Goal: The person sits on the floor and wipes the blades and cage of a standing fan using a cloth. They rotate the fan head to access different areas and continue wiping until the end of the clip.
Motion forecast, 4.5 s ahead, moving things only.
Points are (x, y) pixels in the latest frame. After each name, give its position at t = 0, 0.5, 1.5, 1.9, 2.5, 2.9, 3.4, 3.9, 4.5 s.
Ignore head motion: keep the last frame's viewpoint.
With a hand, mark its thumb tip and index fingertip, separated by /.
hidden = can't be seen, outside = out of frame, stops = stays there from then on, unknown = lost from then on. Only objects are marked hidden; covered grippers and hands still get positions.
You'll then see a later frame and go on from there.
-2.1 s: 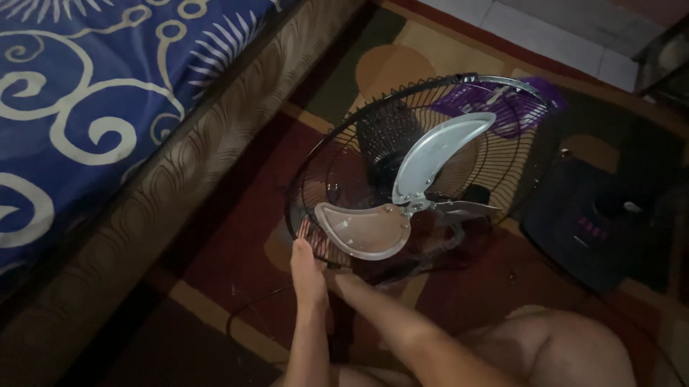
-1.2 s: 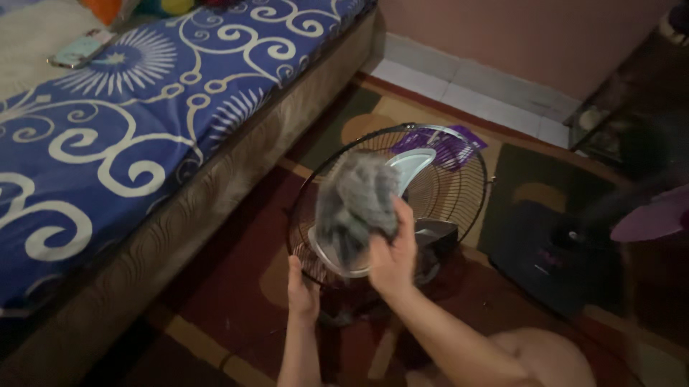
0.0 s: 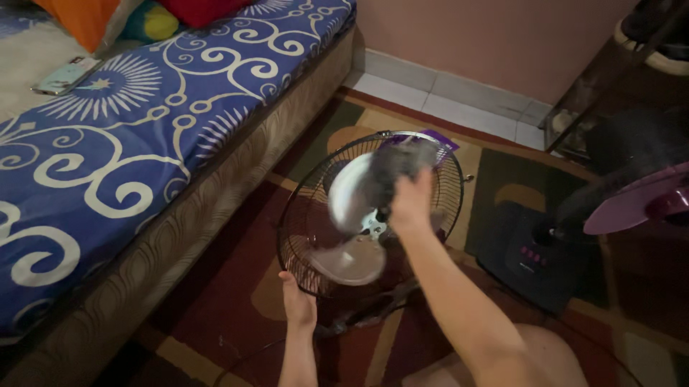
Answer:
gray cloth: (392, 175) (397, 173) (409, 169) (300, 216) (334, 304) (317, 243) (321, 264) (323, 225) (324, 263)
left hand: (281, 273)/(305, 253) (277, 272)/(301, 256) (275, 270)/(300, 252) (278, 270)/(301, 251) (284, 276)/(276, 272) (284, 279)/(314, 250) stops
right hand: (398, 188)/(406, 168) (365, 284)/(361, 274) (414, 167)/(424, 149) (317, 238)/(312, 221) (353, 309)/(337, 295) (344, 264)/(321, 250) (340, 269)/(325, 258) (339, 255)/(326, 236) (342, 273)/(329, 261)

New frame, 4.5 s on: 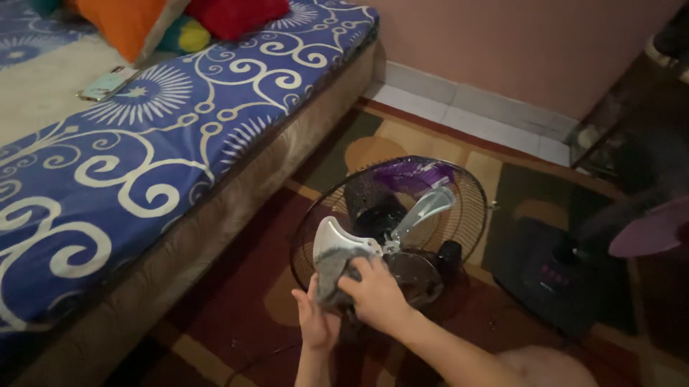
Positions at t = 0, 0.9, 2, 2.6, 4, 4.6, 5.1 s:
gray cloth: (338, 275) (337, 285) (349, 314) (334, 256) (338, 256) (329, 259) (336, 237)
left hand: (293, 288)/(327, 263) (290, 290)/(325, 267) (312, 280)/(327, 282) (298, 283)/(319, 256) (303, 281)/(320, 265) (295, 286)/(325, 261) (293, 289)/(325, 262)
right hand: (356, 286)/(344, 273) (353, 295)/(343, 280) (374, 321)/(354, 308) (349, 277)/(338, 260) (356, 272)/(346, 249) (347, 273)/(331, 257) (347, 262)/(340, 238)

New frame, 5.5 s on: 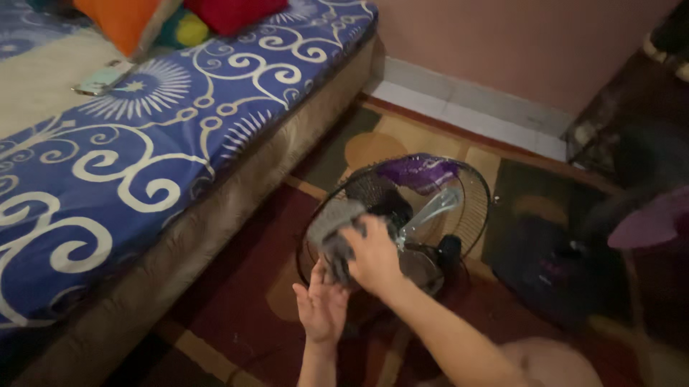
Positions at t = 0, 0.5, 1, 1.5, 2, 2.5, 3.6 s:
gray cloth: (335, 235) (334, 255) (337, 258) (336, 254) (332, 244) stops
right hand: (350, 260)/(342, 236) (354, 272)/(340, 248) (350, 281)/(340, 254) (349, 279)/(340, 255) (346, 269)/(336, 243) (340, 267)/(336, 240) (341, 267)/(342, 239)

